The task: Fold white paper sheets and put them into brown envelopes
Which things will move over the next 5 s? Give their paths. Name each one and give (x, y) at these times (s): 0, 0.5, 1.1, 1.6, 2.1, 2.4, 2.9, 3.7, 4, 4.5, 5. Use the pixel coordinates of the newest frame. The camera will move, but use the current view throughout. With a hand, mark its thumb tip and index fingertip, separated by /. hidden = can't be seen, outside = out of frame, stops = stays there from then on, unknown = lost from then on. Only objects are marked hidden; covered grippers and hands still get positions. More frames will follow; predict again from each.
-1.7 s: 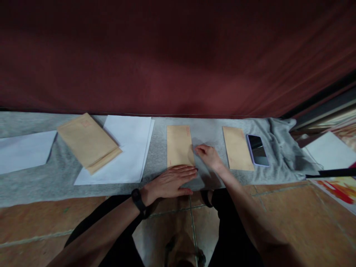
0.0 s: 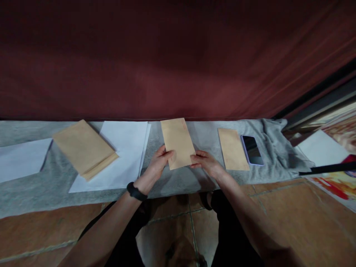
brown envelope: (178, 143) (231, 138) (231, 147) stops
white paper sheet: (118, 154) (118, 154) (118, 154) (118, 154) (115, 155) (115, 154) (115, 155) (148, 156) (171, 157) (177, 154) (175, 155)
left hand: (176, 152)/(174, 147) (178, 153)/(175, 149) (180, 154)/(178, 152) (158, 149)/(159, 143) (137, 153)/(134, 153) (141, 154)/(136, 152) (141, 155)/(137, 152) (170, 158)/(172, 158) (183, 155)/(185, 158) (176, 157)/(175, 145) (182, 164)/(181, 151)
right hand: (191, 156)/(189, 156) (241, 150)/(241, 150) (245, 161)/(245, 158) (222, 156)/(224, 150) (192, 157)/(189, 153) (186, 158)/(182, 154) (186, 159)/(182, 154) (182, 152)/(178, 153) (188, 152)/(185, 152) (193, 149)/(189, 144) (183, 154)/(181, 145)

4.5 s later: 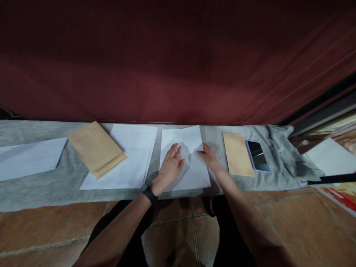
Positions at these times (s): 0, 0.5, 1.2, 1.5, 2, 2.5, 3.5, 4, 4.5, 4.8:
left hand: (182, 160)/(181, 148) (187, 167)/(187, 154) (177, 169)/(169, 154) (172, 167)/(165, 154) (182, 177)/(180, 161) (172, 166)/(165, 155) (176, 141)/(171, 133) (170, 142)/(165, 135) (181, 163)/(182, 150) (180, 164)/(174, 151)
right hand: (198, 153)/(194, 147) (189, 157)/(187, 148) (192, 169)/(198, 156) (196, 168)/(203, 155) (186, 176)/(189, 161) (195, 166)/(202, 155) (184, 141)/(188, 135) (199, 142)/(202, 135) (184, 163)/(184, 152) (192, 163)/(195, 151)

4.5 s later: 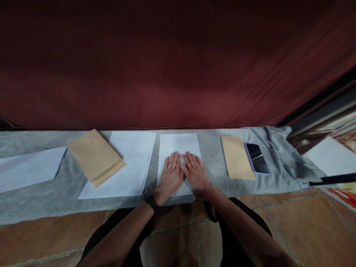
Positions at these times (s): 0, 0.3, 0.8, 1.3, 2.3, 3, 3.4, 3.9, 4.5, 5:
white paper sheet: (180, 163) (180, 163) (180, 162) (180, 162) (188, 150) (188, 157) (186, 159) (181, 161) stops
left hand: (180, 168)/(181, 155) (179, 169)/(173, 156) (179, 191)/(182, 173) (171, 193)/(181, 182) (172, 157)/(169, 155) (169, 160)/(168, 150) (167, 162)/(168, 152) (168, 164)/(169, 158) (185, 167)/(178, 154) (180, 165)/(171, 152)
right hand: (183, 168)/(183, 156) (191, 167)/(194, 155) (200, 164)/(201, 154) (199, 168)/(193, 160) unknown

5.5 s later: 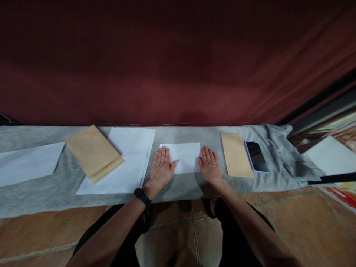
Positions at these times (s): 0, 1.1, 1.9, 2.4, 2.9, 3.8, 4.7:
left hand: (175, 161)/(167, 150) (179, 156)/(179, 145) (174, 157)/(167, 146) (178, 166)/(176, 153) (178, 170)/(178, 157) (172, 160)/(167, 149) (179, 155)/(179, 145)
right hand: (199, 159)/(202, 149) (182, 154)/(185, 145) (192, 156)/(198, 146) (187, 163)/(188, 151) (184, 168)/(186, 156) (195, 159)/(198, 150) (180, 153)/(182, 145)

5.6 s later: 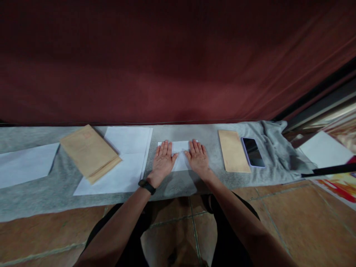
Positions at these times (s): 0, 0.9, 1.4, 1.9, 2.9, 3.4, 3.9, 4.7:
left hand: (176, 154)/(170, 143) (176, 156)/(169, 144) (181, 161)/(179, 149) (185, 164)/(178, 149) (185, 164)/(177, 149) (179, 164)/(177, 151) (177, 162)/(178, 151) (173, 157)/(171, 146)
right hand: (186, 152)/(190, 142) (192, 153)/(197, 143) (182, 164)/(179, 153) (184, 163)/(183, 151) (192, 155)/(196, 145) (179, 161)/(179, 149) (180, 161)/(182, 149) (184, 160)/(188, 148)

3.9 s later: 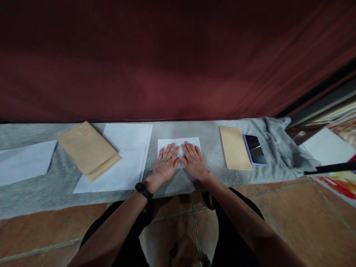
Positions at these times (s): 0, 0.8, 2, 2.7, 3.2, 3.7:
left hand: (178, 159)/(178, 148) (173, 154)/(171, 143) (175, 155)/(174, 143) (180, 155)/(175, 143) (169, 152)/(161, 141) unknown
right hand: (181, 158)/(183, 146) (185, 158)/(188, 145) (187, 156)/(188, 145) (183, 155)/(184, 144) (189, 152)/(194, 141) (190, 152)/(194, 142)

